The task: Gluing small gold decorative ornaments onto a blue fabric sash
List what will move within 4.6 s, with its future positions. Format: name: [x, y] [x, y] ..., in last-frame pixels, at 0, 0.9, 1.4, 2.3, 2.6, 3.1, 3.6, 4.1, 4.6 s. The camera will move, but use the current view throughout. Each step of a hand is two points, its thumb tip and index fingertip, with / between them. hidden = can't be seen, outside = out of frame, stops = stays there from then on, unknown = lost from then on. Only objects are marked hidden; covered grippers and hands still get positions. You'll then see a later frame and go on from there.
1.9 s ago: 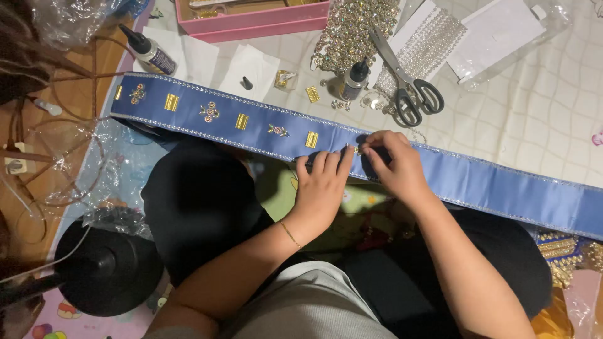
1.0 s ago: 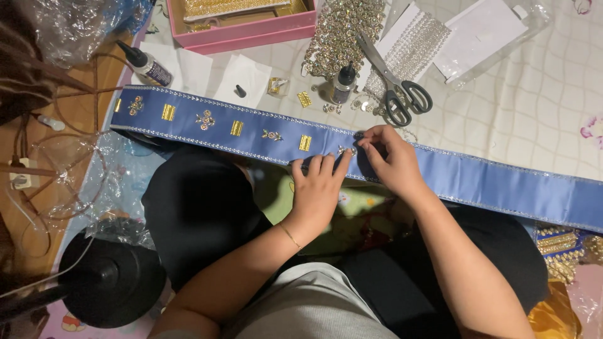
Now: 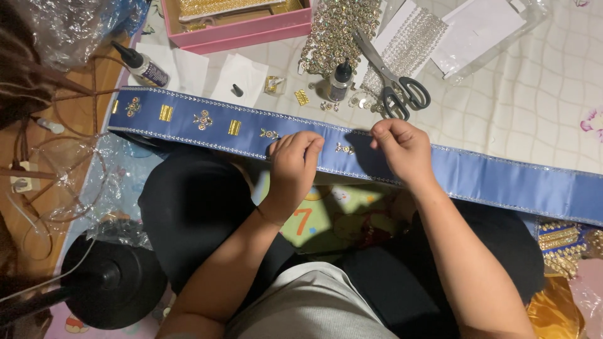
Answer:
left hand: [325, 140]/[322, 143] [326, 159]/[339, 146] [325, 160]/[338, 148] [338, 150]/[342, 141] [334, 155]/[347, 143] [333, 164]/[349, 146] [335, 169]/[356, 145] [336, 172]/[357, 142] [314, 129]/[320, 123]
right hand: [376, 125]/[372, 135] [354, 154]/[352, 148] [354, 154]/[353, 148] [356, 153]/[354, 144] [368, 145]/[362, 135] [366, 152]/[360, 139] [370, 153]/[362, 138] [366, 157]/[357, 141] [375, 135]/[380, 129]

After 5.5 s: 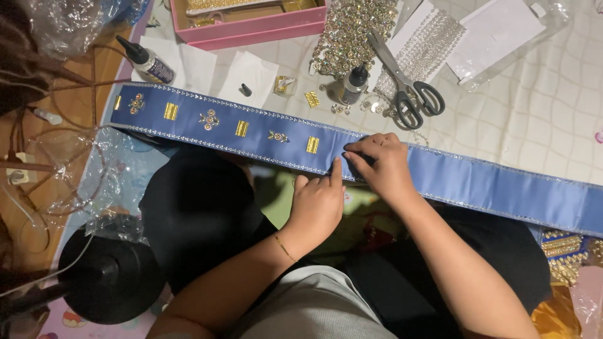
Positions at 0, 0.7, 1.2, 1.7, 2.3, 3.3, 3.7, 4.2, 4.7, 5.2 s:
blue satin sash: [351, 164] [351, 164] [351, 164] [351, 164] [351, 164] [351, 164] [351, 164] [419, 177] [419, 179] [396, 172]
left hand: [339, 187]/[337, 158] [340, 177]/[336, 160] [373, 200]/[363, 199] [333, 193]/[339, 165] [334, 202]/[340, 165] [321, 104]/[311, 99] [322, 110]/[315, 108] [386, 186]/[401, 172] [376, 184]/[392, 171] [364, 188]/[390, 171]
right hand: [349, 155]/[349, 150] [349, 154]/[350, 147] [389, 138]/[389, 140] [360, 159]/[361, 149] [362, 157]/[362, 149] [399, 141]/[401, 133] [435, 176]/[439, 146] [413, 205]/[409, 160] [413, 192]/[402, 159] [411, 190]/[392, 160]

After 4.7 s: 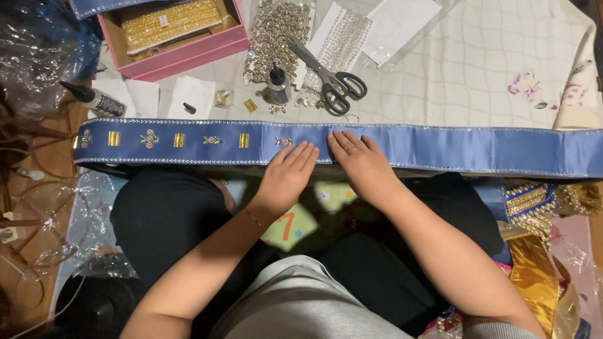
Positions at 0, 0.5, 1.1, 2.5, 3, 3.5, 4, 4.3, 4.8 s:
small jeweled ornament: [284, 141] [284, 141] [284, 141] [270, 142] stops
blue satin sash: [321, 143] [305, 141] [279, 145] stops
left hand: [309, 163]/[320, 148] [305, 170]/[320, 148] [307, 177]/[315, 150] [268, 164]/[268, 142] [268, 163]/[272, 140] [266, 164]/[273, 140] [257, 168]/[257, 134] [236, 151]/[233, 127] [246, 120]/[249, 119]
right hand: [350, 164]/[331, 136] [348, 163]/[324, 139] [346, 161]/[330, 138] [295, 149]/[282, 143] [296, 152]/[283, 143] [296, 152]/[284, 145] [316, 123]/[312, 115] [325, 109]/[330, 100] [322, 104]/[321, 106]

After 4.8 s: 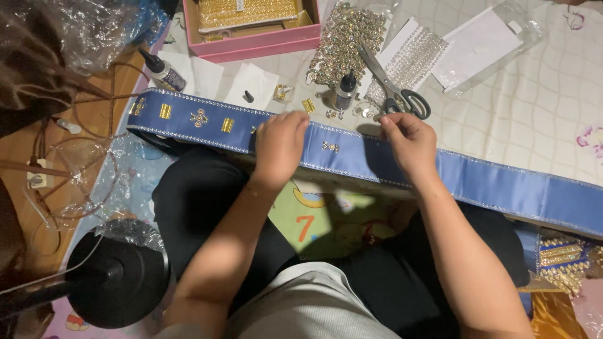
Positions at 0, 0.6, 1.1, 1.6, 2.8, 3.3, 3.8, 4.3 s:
gold rectangular ornament: [308, 105] hidden hidden [368, 147] [367, 156] stops
small glue bottle with black nozzle: [346, 91] [346, 91] [355, 95] [427, 99] [403, 119] [389, 126] stops
left hand: [307, 122]/[308, 121] [313, 113]/[309, 111] [319, 109]/[317, 109] [368, 151]/[367, 155] [377, 115]/[380, 95] [393, 150]/[393, 103] [389, 153]/[394, 102] [387, 150]/[393, 103]
right hand: [384, 121]/[381, 123] [352, 116]/[368, 94] [344, 107]/[363, 84] [412, 116]/[436, 95] [398, 125]/[400, 102] [376, 139]/[384, 114] [371, 137]/[387, 113] [371, 135]/[385, 113]

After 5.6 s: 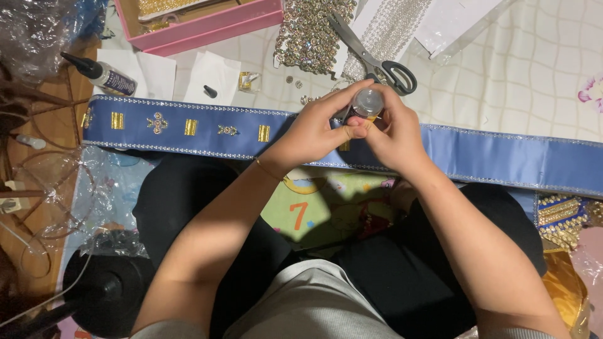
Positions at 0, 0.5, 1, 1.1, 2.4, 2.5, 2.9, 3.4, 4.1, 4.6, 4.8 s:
small glue bottle with black nozzle: [365, 106] [365, 110] [365, 112] [365, 112] [372, 101] [372, 101] [368, 107] [371, 104] [372, 98] [387, 96] [390, 95]
left hand: [368, 134]/[372, 80] [369, 140]/[371, 86] [369, 141]/[369, 89] [369, 141]/[368, 88] [375, 129]/[374, 76] [373, 130]/[375, 78] [372, 136]/[372, 84] [375, 133]/[374, 79] [377, 130]/[373, 70] [354, 99]/[350, 53] [347, 93]/[348, 53]
right hand: [353, 117]/[366, 91] [353, 122]/[365, 96] [352, 124]/[363, 100] [352, 124]/[363, 99] [359, 113]/[372, 88] [359, 113]/[370, 88] [356, 117]/[367, 93] [358, 115]/[370, 90] [359, 113]/[369, 84] [400, 82]/[390, 79] [409, 77]/[402, 70]

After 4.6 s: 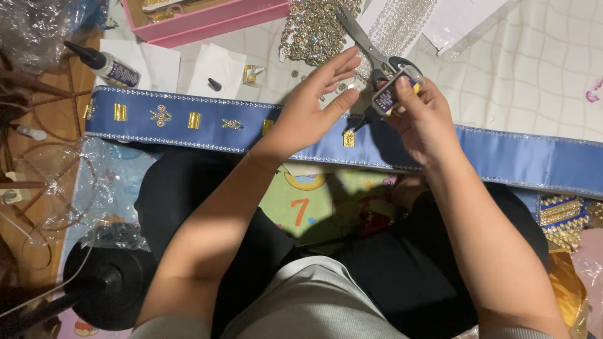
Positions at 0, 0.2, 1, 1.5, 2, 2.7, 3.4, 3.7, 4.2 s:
small glue bottle with black nozzle: [391, 95] [394, 94] [391, 99] [390, 102] [387, 101] [390, 94] [367, 111] [329, 79] [272, 65]
left hand: [357, 98]/[354, 51] [350, 92]/[351, 51] [342, 83]/[345, 49] [341, 82]/[344, 50] [340, 82]/[345, 51] [332, 80]/[343, 47] [360, 138]/[362, 93] [336, 108]/[329, 62] [284, 80]/[272, 53]
right hand: [404, 81]/[394, 78] [414, 76]/[407, 69] [413, 74]/[398, 76] [410, 73]/[399, 71] [410, 86]/[390, 80] [417, 69]/[384, 90] [383, 83]/[344, 113] [381, 75]/[344, 122] [378, 110]/[384, 117]

